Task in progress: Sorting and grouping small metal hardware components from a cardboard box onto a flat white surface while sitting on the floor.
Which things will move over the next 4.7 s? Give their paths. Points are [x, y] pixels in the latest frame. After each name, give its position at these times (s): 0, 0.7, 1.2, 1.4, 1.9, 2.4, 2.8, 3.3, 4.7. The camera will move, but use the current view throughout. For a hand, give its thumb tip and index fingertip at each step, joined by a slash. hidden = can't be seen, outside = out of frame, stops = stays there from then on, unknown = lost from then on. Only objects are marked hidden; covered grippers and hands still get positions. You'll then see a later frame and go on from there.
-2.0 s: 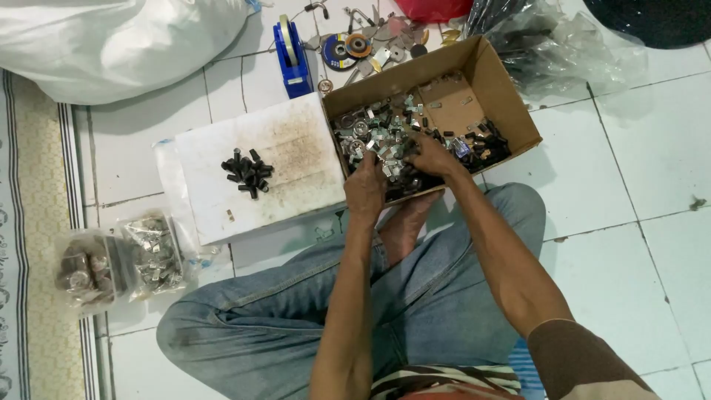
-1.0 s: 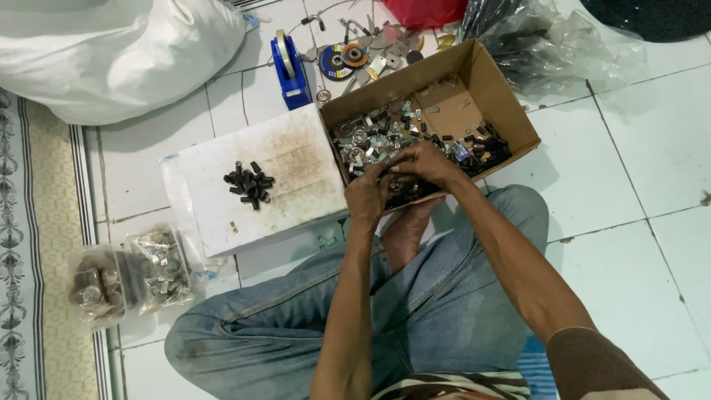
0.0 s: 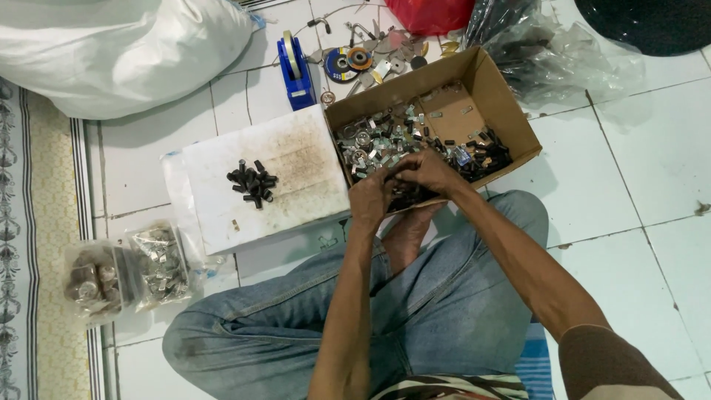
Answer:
small dark metal piece: [391, 172] [393, 169] [394, 172] [397, 171] [389, 170] [403, 157] [427, 139] hidden hidden
right hand: [399, 178]/[394, 171] [401, 176]/[394, 167] [400, 175]/[391, 169] [406, 171]/[393, 166] [402, 173]/[394, 165] [406, 159]/[402, 156] [424, 144]/[424, 139] [427, 166]/[427, 158] [417, 156]/[423, 168]

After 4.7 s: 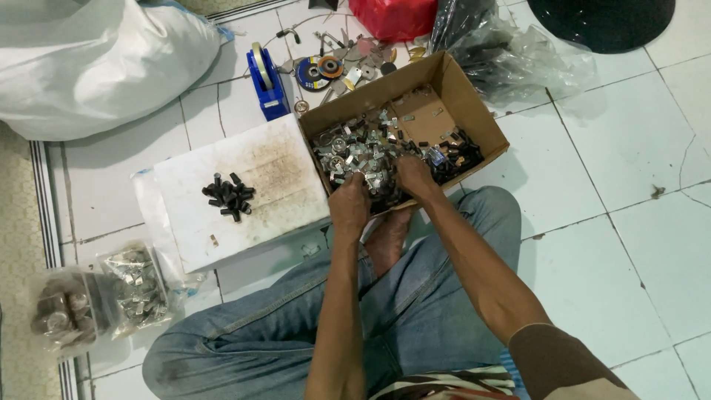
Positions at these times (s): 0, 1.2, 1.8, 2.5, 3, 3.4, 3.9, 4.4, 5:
small black clip: hidden hidden hidden [384, 159] [372, 169] stops
left hand: [361, 187]/[362, 184] [362, 190]/[363, 177] [364, 183]/[362, 175] [369, 180]/[368, 176] [370, 179]/[367, 176] [372, 179]/[370, 176] [371, 182]/[369, 178] [369, 185]/[370, 183] [376, 183]/[369, 175]
right hand: [394, 160]/[401, 171] [413, 156]/[415, 162] [406, 158]/[404, 151] [383, 167]/[383, 157] [378, 173]/[375, 166] [380, 172]/[375, 164] [378, 173]/[373, 170] [380, 180]/[373, 175] [383, 171]/[378, 166]

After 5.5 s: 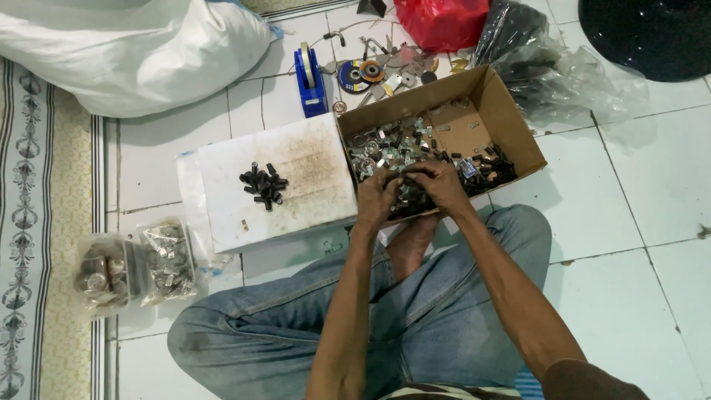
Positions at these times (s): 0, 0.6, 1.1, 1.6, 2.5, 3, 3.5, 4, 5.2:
small black clip: [401, 173] [403, 178] [403, 180] [300, 179] hidden hidden hidden hidden hidden
left hand: [404, 180]/[400, 176] [401, 185]/[402, 180] [398, 192]/[398, 177] [307, 180]/[299, 177] [382, 183]/[388, 164] [373, 189]/[376, 181] [377, 189]/[379, 187] [389, 189]/[393, 176] [384, 180]/[386, 174]
right hand: [410, 177]/[406, 171] [411, 182]/[405, 178] [411, 179]/[409, 172] [412, 168]/[413, 164] [417, 171]/[421, 164] [409, 160]/[419, 164] [411, 176]/[409, 165] [403, 171]/[403, 166] [394, 183]/[401, 182]

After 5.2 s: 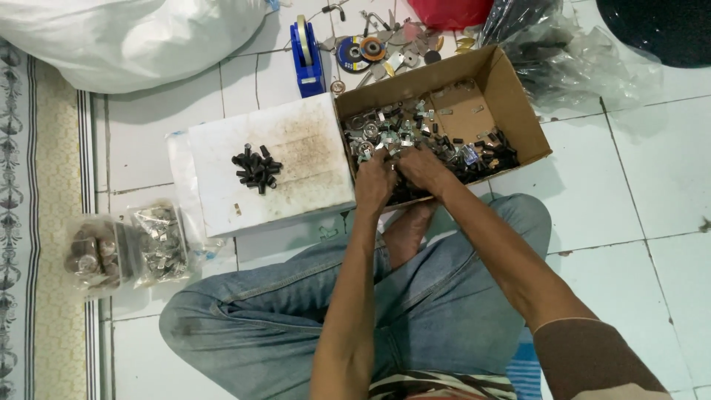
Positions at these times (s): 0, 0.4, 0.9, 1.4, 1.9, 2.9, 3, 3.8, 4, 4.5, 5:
small black clip: hidden hidden hidden hidden [447, 123] [433, 125] [438, 123] [409, 157] [404, 175] [397, 227] [375, 218]
left hand: [387, 167]/[389, 160] [388, 171]/[387, 162] [385, 168]/[387, 159] [395, 174]/[387, 168] [391, 177]/[388, 170] [399, 182]/[388, 162] [394, 164]/[393, 153] [400, 166]/[397, 149] [388, 178]/[381, 162] [371, 221]/[367, 215] [334, 223]/[331, 212]
right hand: [397, 170]/[404, 170] [404, 163]/[407, 162] [401, 175]/[404, 171] [410, 157]/[408, 147] [442, 126]/[441, 120] [431, 131]/[432, 127] [432, 127]/[432, 122] [415, 171]/[409, 162] [409, 192]/[408, 184] [407, 243]/[404, 231] [370, 235]/[369, 223]

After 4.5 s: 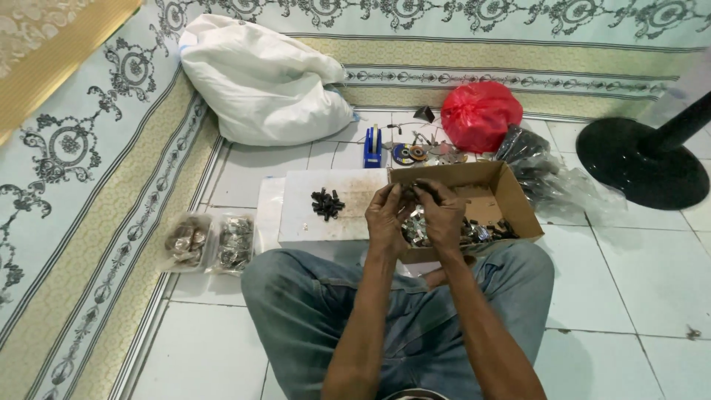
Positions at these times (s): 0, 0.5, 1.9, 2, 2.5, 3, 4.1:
small black clip: [413, 187] [401, 175] [351, 187] [349, 187] [347, 189] [350, 194] [341, 187]
left hand: [397, 187]/[396, 187] [376, 180]/[376, 174] [351, 195]/[348, 190] [349, 195]/[346, 190] [349, 197]/[346, 193] [348, 201]/[347, 199] [332, 191]/[328, 186]
right hand: [418, 188]/[417, 180] [398, 176]/[398, 171] [353, 185]/[353, 181] [352, 187]/[351, 182] [350, 188]/[344, 188] [354, 189]/[346, 186] [344, 191]/[339, 187]

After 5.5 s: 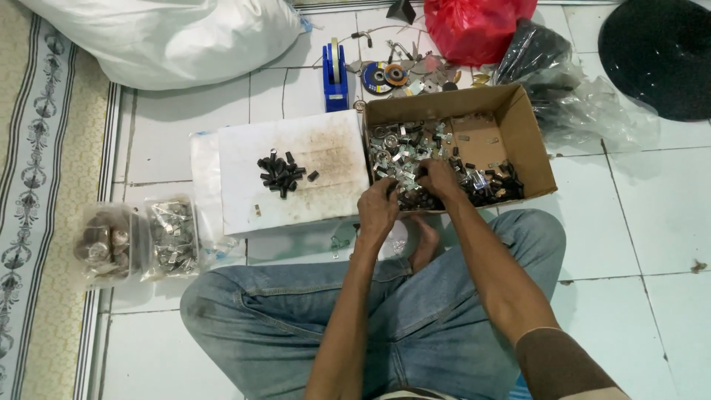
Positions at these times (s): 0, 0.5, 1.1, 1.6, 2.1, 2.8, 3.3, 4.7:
small silver metal clip: hidden hidden [403, 165] [405, 168] [413, 171] [415, 181] [411, 180] hidden
left hand: [395, 192]/[397, 183] [395, 190]/[398, 180] [400, 170]/[397, 168] [403, 172]/[399, 170] [414, 179]/[411, 173] [418, 194]/[416, 184] [410, 190]/[404, 182] [407, 199]/[410, 193]
right hand: [421, 182]/[418, 169] [414, 178]/[415, 163] [410, 168]/[410, 160] [414, 174]/[409, 166] [422, 179]/[417, 166] [424, 192]/[416, 182] [418, 184]/[410, 175] [455, 166]/[450, 159]

